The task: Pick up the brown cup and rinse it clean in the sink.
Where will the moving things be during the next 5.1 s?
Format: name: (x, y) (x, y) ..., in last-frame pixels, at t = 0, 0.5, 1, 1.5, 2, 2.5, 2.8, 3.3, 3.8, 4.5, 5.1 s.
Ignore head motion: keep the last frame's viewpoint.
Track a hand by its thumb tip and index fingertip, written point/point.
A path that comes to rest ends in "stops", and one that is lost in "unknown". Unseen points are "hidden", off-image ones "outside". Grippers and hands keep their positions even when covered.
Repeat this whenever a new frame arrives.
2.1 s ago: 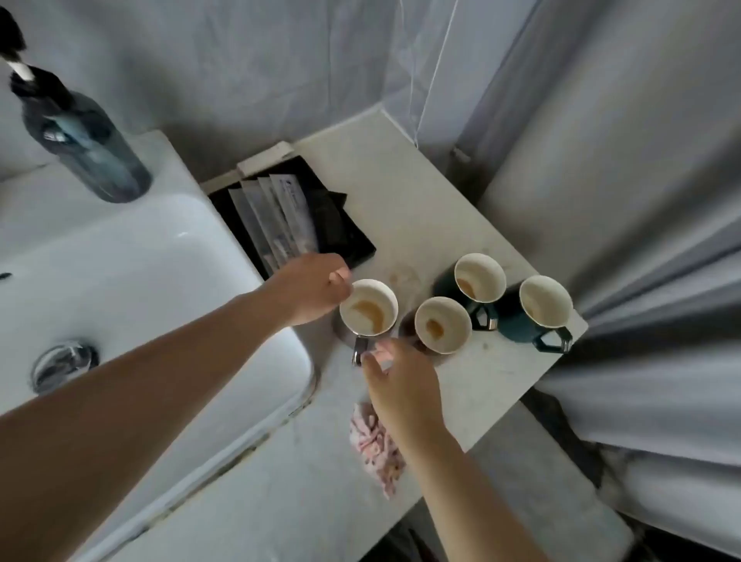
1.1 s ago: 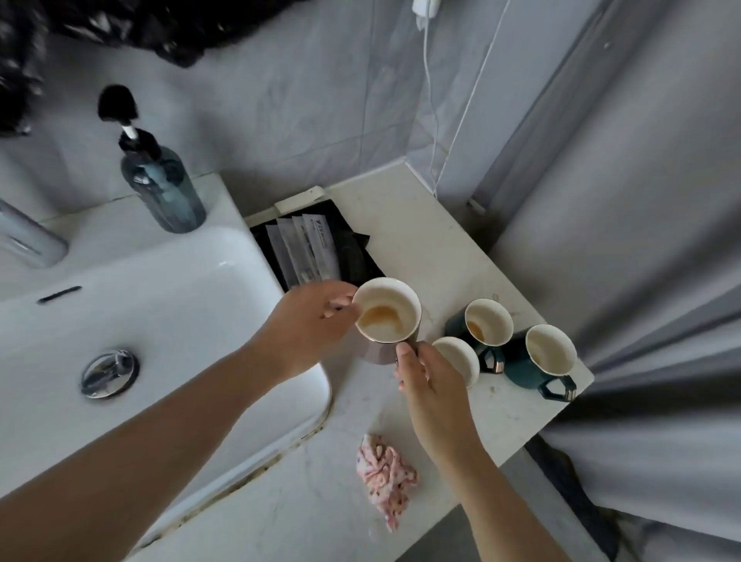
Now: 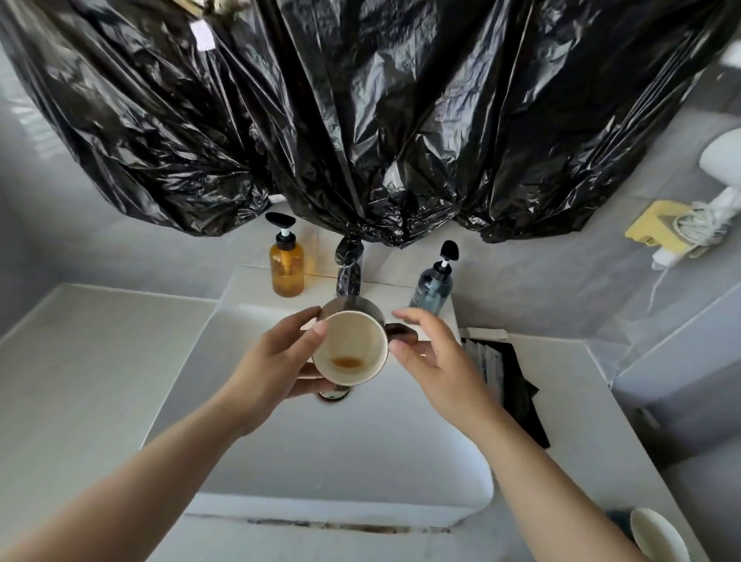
brown mug with white interior: (351, 341) (356, 359) (349, 375) (353, 374) (346, 382) (340, 374) (328, 353) (326, 341) (332, 340) (337, 347) (343, 340)
left hand: (323, 326)/(326, 310) (346, 350)/(333, 333) (342, 386)/(327, 341) (338, 392)/(328, 334) (339, 404)/(328, 349) (336, 368)/(330, 351) (333, 330)/(324, 327) (315, 311)/(315, 320) (319, 313)/(318, 318) (326, 323)/(325, 323) (335, 334)/(333, 319)
right hand: (391, 343)/(389, 321) (392, 351)/(388, 331) (379, 366)/(384, 337) (380, 368)/(389, 347) (378, 367)/(380, 340) (377, 359)/(372, 343) (385, 332)/(377, 328) (347, 265)/(351, 277) (368, 301)/(357, 290) (363, 329)/(362, 334) (370, 319)/(364, 322)

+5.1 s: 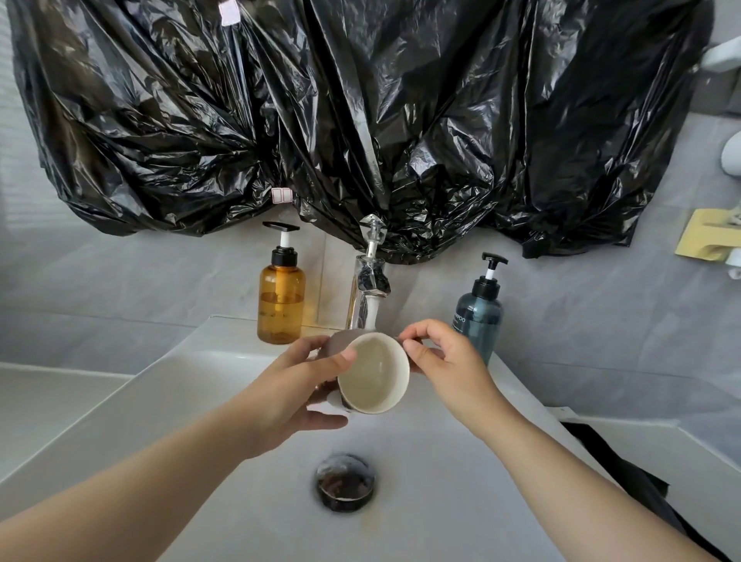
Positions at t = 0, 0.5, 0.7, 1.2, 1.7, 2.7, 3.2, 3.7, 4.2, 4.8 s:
left hand: (357, 354)/(349, 344) (351, 353)/(341, 339) (365, 363)/(346, 365) (364, 360)/(341, 368) (369, 371)/(338, 358) (341, 333)/(346, 357) (350, 337)/(358, 364) (332, 353)/(341, 376) (359, 347)/(337, 339) (327, 331)/(340, 373)
right hand: (404, 344)/(397, 343) (391, 359)/(373, 358) (392, 354)/(412, 382) (395, 356)/(413, 383) (400, 360)/(410, 382) (383, 338)/(375, 347) (401, 330)/(370, 353) (392, 330)/(382, 377) (395, 334)/(369, 360) (387, 345)/(370, 349)

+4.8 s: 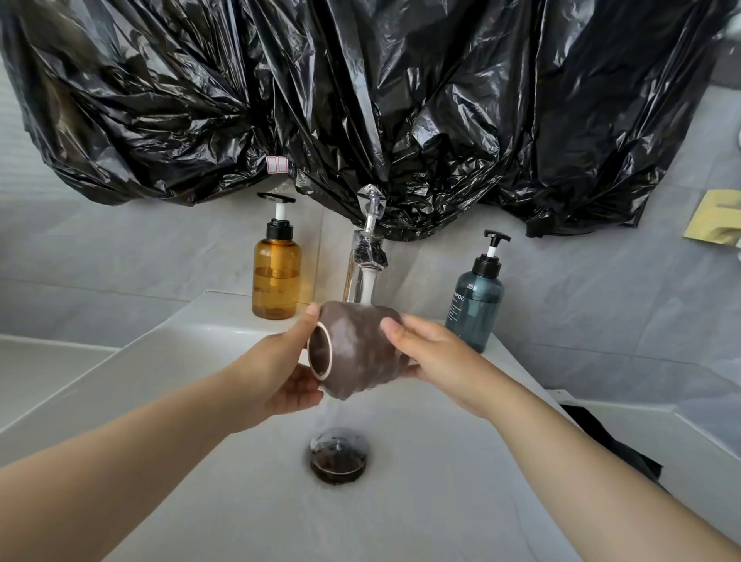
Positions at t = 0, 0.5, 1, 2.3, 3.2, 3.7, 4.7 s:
brown mug with white interior: (358, 349) (366, 343) (368, 349) (380, 337) (361, 360) (337, 339) (349, 341)
left hand: (321, 304)/(334, 348) (376, 333)/(355, 322) (365, 335)/(351, 321) (360, 313)/(357, 332) (374, 323)/(366, 317) (353, 294)/(343, 312) (347, 279)/(357, 311)
right hand: (382, 319)/(365, 324) (390, 299)/(357, 314) (388, 306)/(362, 318) (421, 298)/(405, 335) (394, 325)/(376, 336) (410, 263)/(405, 247) (396, 305)/(415, 338)

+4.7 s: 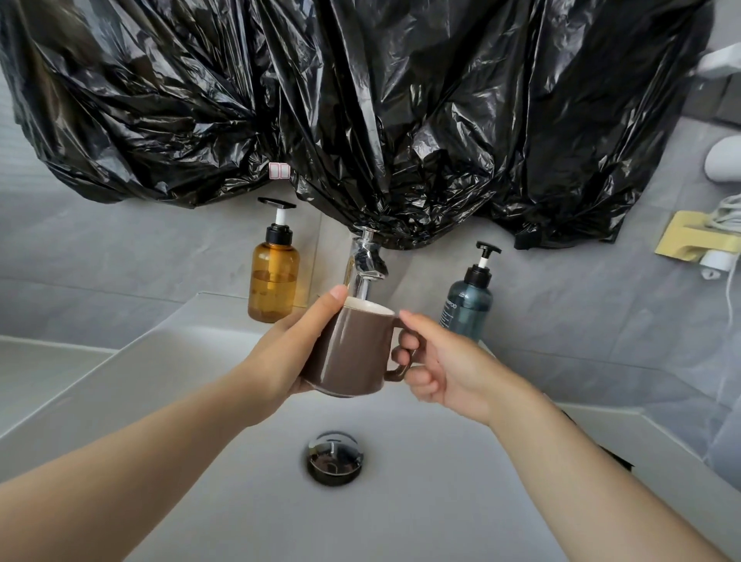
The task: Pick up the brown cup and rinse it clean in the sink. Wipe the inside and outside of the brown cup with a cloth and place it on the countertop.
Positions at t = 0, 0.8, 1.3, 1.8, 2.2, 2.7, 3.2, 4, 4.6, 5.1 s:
brown mug with white interior: (351, 346) (496, 249) (492, 225) (382, 354) (378, 367) outside hidden (403, 373) (366, 340) (372, 354)
pink patterned cloth: hidden hidden hidden hidden hidden hidden hidden (667, 551) (401, 385) (405, 415)
left hand: (354, 288)/(359, 318) (342, 296)/(349, 326) (349, 299)/(355, 326) (383, 299)/(390, 343) (392, 338)/(364, 346) outside/(701, 547) unknown
right hand: (396, 312)/(414, 345) (509, 271)/(533, 278) (508, 253)/(532, 255) (423, 346)/(435, 357) (498, 393)/(494, 366) outside outside (605, 352)/(609, 356) (399, 355)/(399, 311) (415, 364)/(401, 343)

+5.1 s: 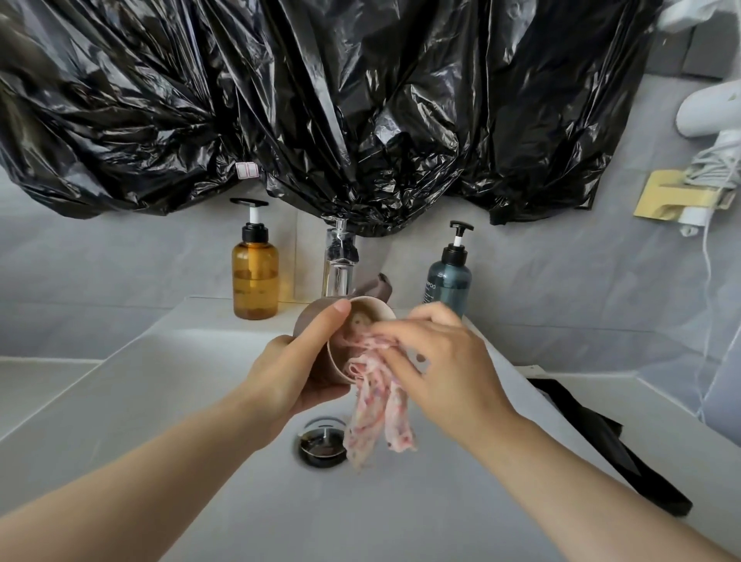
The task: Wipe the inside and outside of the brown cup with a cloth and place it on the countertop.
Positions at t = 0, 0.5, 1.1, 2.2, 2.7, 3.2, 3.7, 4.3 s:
brown mug with white interior: (345, 338) (337, 340) (349, 345) (353, 365) (358, 360) (352, 377) (356, 369) (352, 374)
pink patterned cloth: (373, 392) (369, 393) (367, 393) (368, 424) (366, 429) (375, 439) (372, 438) (366, 439)
left hand: (357, 308)/(354, 343) (341, 311)/(331, 338) (355, 324)/(338, 348) (349, 331)/(336, 361) (350, 335)/(340, 357) (369, 343)/(356, 373) (370, 342)/(351, 356) (365, 341)/(353, 356)
right hand: (385, 344)/(371, 325) (372, 373)/(338, 353) (358, 396)/(339, 352) (347, 452)/(375, 421) (346, 409)/(367, 412) (363, 413)/(372, 419) (359, 414)/(384, 424) (351, 422)/(387, 430)

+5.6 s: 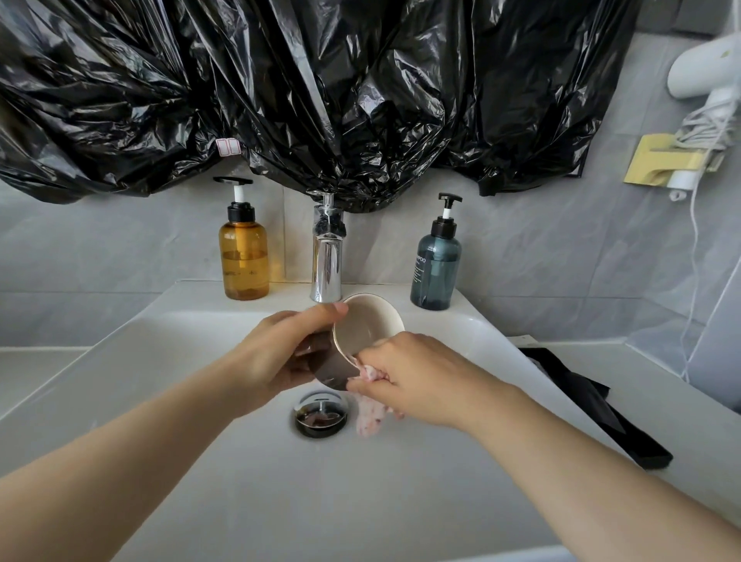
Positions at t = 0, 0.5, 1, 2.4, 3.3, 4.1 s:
brown mug with white interior: (357, 340) (354, 342) (350, 342) (337, 340) (331, 359) (342, 355)
pink patterned cloth: (372, 403) (351, 413) (346, 408) (337, 416) (357, 421) (351, 433)
left hand: (353, 309)/(343, 336) (348, 312)/(327, 349) (351, 305)/(333, 344) (340, 301)/(325, 327) (353, 309)/(343, 350) (342, 305)/(335, 354)
right hand: (348, 381)/(384, 387) (336, 382)/(369, 391) (329, 383)/(357, 393) (320, 384)/(340, 390) (346, 403)/(355, 409) (327, 403)/(353, 409)

